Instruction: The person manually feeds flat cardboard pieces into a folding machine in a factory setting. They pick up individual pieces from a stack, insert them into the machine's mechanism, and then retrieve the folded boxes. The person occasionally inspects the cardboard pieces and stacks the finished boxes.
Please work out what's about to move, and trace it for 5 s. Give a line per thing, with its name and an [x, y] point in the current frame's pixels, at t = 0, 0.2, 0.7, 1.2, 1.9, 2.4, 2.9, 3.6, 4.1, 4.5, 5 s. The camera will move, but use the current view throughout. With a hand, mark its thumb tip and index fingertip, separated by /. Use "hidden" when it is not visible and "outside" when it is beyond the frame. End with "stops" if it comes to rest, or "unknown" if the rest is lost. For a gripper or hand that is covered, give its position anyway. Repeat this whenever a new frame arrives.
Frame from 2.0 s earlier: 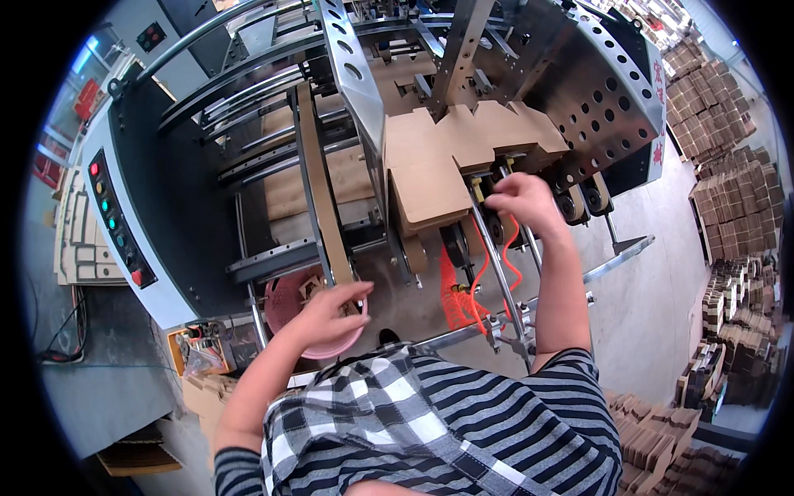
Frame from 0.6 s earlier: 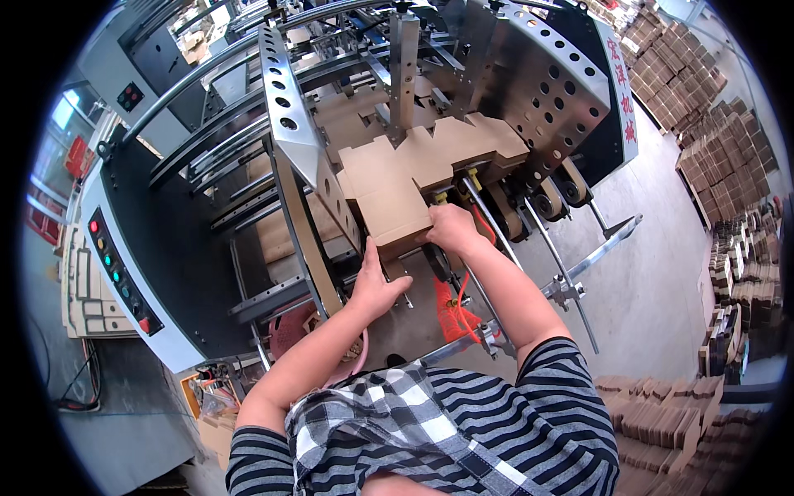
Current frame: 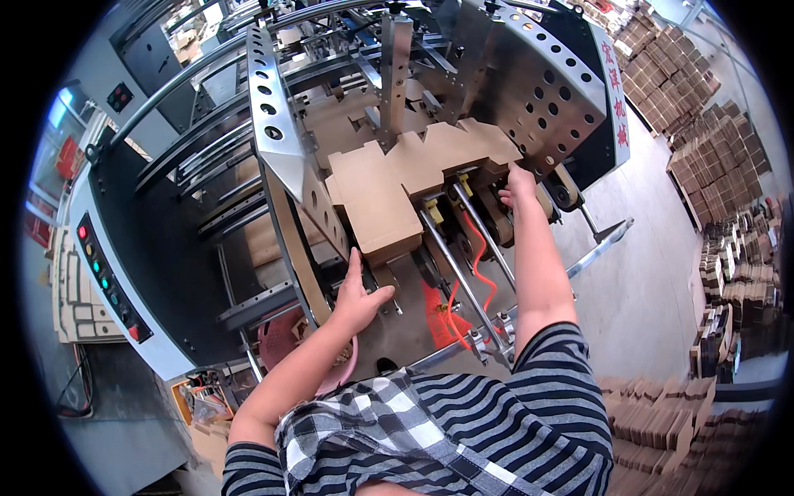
stack of flat cardboard blanks: [414, 170] [416, 168] [415, 168] [413, 164] [415, 158] [415, 151] [414, 151] [409, 158] [405, 179] stops
flat die-cut cardboard blank: hidden hidden hidden hidden hidden [424, 185] [423, 182] [473, 222] [537, 246] [303, 185] [231, 216]
left hand: [389, 291]/[351, 250] [392, 303]/[372, 273] [403, 286]/[392, 261] [394, 272]/[387, 251] [393, 255]/[378, 222] [392, 243]/[358, 187] [391, 227]/[359, 183] [379, 227]/[371, 207] [412, 360]/[428, 304] [215, 352]/[209, 314] unknown
right hand: [509, 161]/[507, 174] [494, 148]/[496, 160] [496, 149]/[502, 162] [464, 182]/[462, 187] [440, 185]/[438, 187] [423, 177]/[425, 182] [431, 170]/[434, 177] [511, 222]/[510, 233] [619, 280]/[608, 282] [367, 263]/[347, 269] [400, 254]/[405, 255]

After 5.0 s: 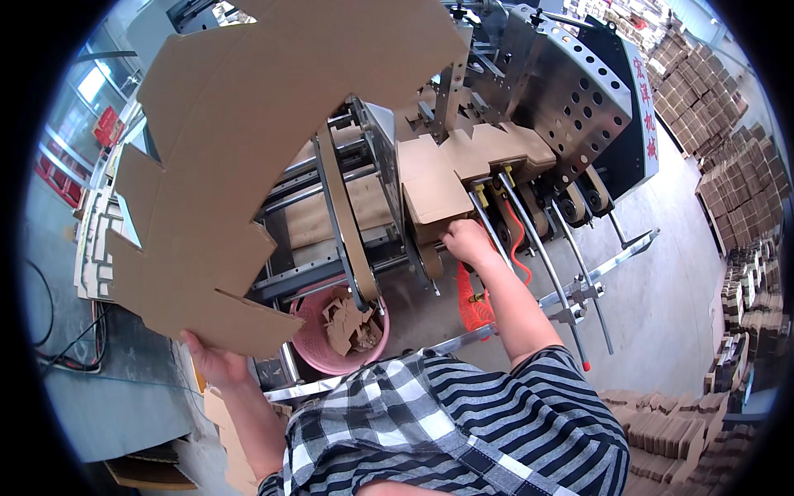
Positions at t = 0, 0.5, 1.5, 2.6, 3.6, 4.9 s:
flat die-cut cardboard blank: [314, 157] [257, 179] [229, 187] hidden hidden [382, 279]
right hand: [444, 234]/[449, 236] [446, 214]/[456, 215] [532, 152]/[529, 169] [539, 142]/[530, 162] [452, 233]/[456, 234] [410, 292]/[401, 280]

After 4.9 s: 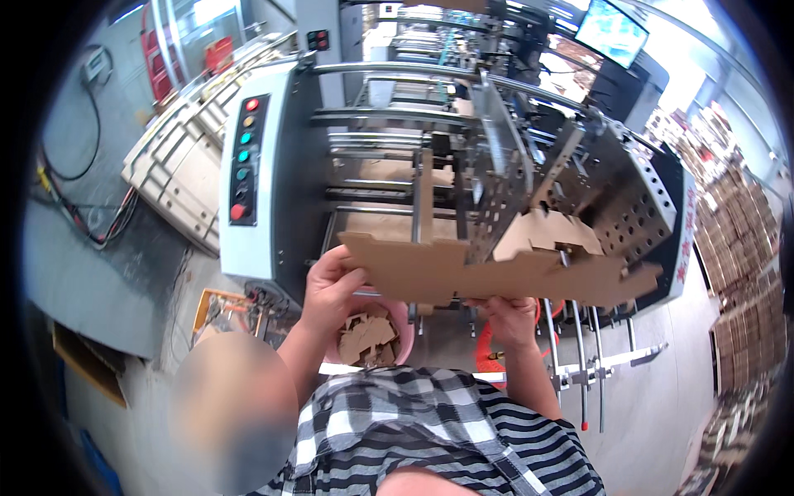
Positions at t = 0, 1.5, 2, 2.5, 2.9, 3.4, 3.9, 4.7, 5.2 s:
flat die-cut cardboard blank: [490, 275] [561, 225] [541, 224] [531, 235] hidden hidden hidden hidden hidden
small bunch of cardboard blanks: hidden hidden hidden hidden [528, 239] [525, 238] [528, 239] [610, 237] [520, 232]
left hand: [362, 275]/[365, 247] [381, 307]/[386, 295] [384, 315]/[387, 306] [392, 324]/[396, 315] [392, 325]/[395, 316] [403, 327]/[407, 317] [404, 329]/[407, 319] [462, 261]/[470, 234] [470, 267]/[482, 222]
right hand: [493, 300]/[494, 286] [571, 236]/[568, 233] [547, 230]/[544, 239] [576, 249]/[573, 262] [571, 235]/[572, 250] [571, 239]/[574, 245] [574, 243]/[575, 245] [649, 258]/[648, 246] [560, 205]/[554, 182]

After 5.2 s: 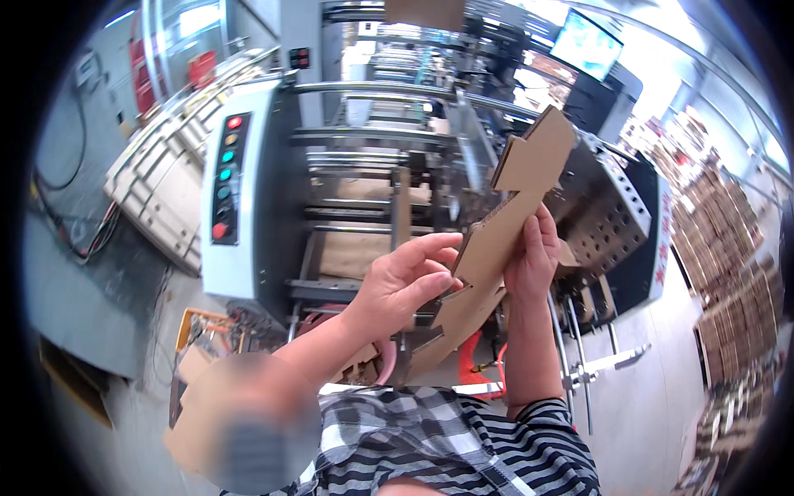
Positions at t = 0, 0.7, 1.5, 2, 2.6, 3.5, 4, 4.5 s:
small bunch of cardboard blanks: [494, 246] [301, 282] [277, 288] [281, 289] [296, 284] [288, 307] stops
left hand: [447, 280]/[457, 237] [291, 304]/[285, 257] [275, 308]/[263, 264] [277, 328]/[274, 256] [276, 318]/[283, 266] [277, 335]/[295, 281] [278, 339]/[294, 270] [283, 337]/[300, 274]
right hand: [531, 218]/[526, 196] [310, 220]/[290, 220] [280, 252]/[278, 245] [289, 246]/[289, 237] [327, 224]/[326, 220] [294, 265]/[299, 247] [289, 259]/[292, 249] [292, 252]/[295, 246]

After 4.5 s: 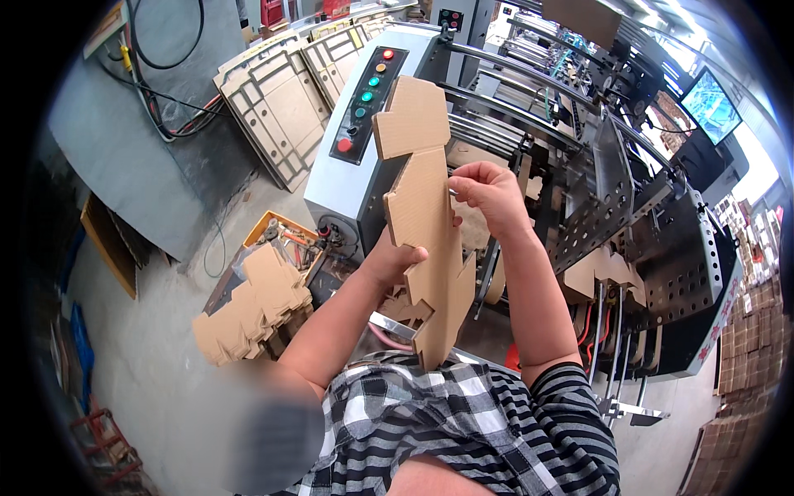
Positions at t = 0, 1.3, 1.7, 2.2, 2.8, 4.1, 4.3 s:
small bunch of cardboard blanks: [428, 229] [448, 223] [470, 194] [475, 190] [470, 183] [420, 209] [397, 216]
left hand: [430, 252]/[448, 205] [448, 269]/[462, 189] [459, 269]/[458, 178] [454, 287]/[453, 190] [453, 292]/[442, 192] [436, 259]/[417, 176] [396, 244]/[392, 172]
right hand: [450, 182]/[452, 179] [471, 179]/[473, 180] [507, 119]/[522, 79] [513, 143]/[491, 85] [507, 167]/[480, 79] [472, 149]/[462, 116] [509, 170]/[500, 139]

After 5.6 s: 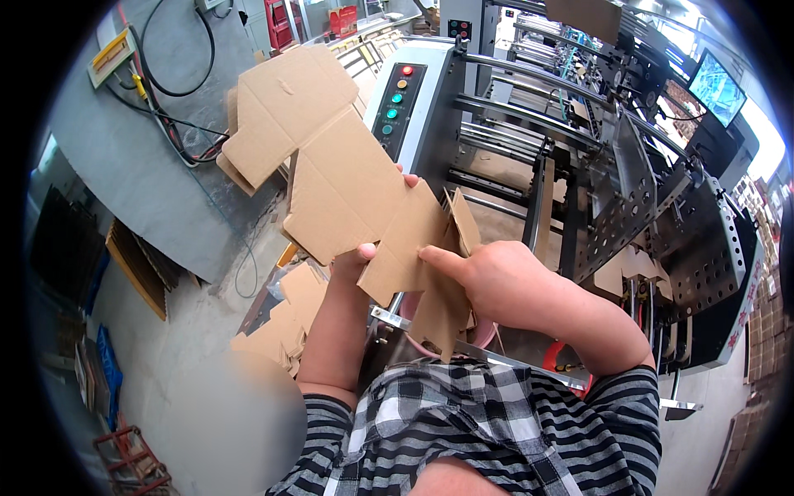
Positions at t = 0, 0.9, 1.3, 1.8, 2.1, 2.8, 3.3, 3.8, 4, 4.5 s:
small bunch of cardboard blanks: [372, 211] [440, 204] [431, 220] [444, 222] [461, 221] [487, 223] [682, 259] [646, 260] [631, 267] [624, 269]
left hand: [373, 248]/[390, 167] [470, 261]/[452, 178] [449, 268]/[435, 174] [422, 246]/[435, 197] [432, 225]/[453, 206] [459, 209]/[463, 193] [503, 200]/[517, 183] [473, 279]/[476, 271] [473, 289]/[476, 280] [477, 316]/[480, 307]
right hand: [478, 321]/[437, 256] [465, 206]/[466, 113] [429, 180]/[465, 101] [444, 193]/[471, 159] [476, 176]/[488, 184] [509, 189]/[507, 190] [710, 271]/[702, 266] [651, 269]/[648, 267] [640, 278]/[637, 280] [633, 271]/[632, 285]

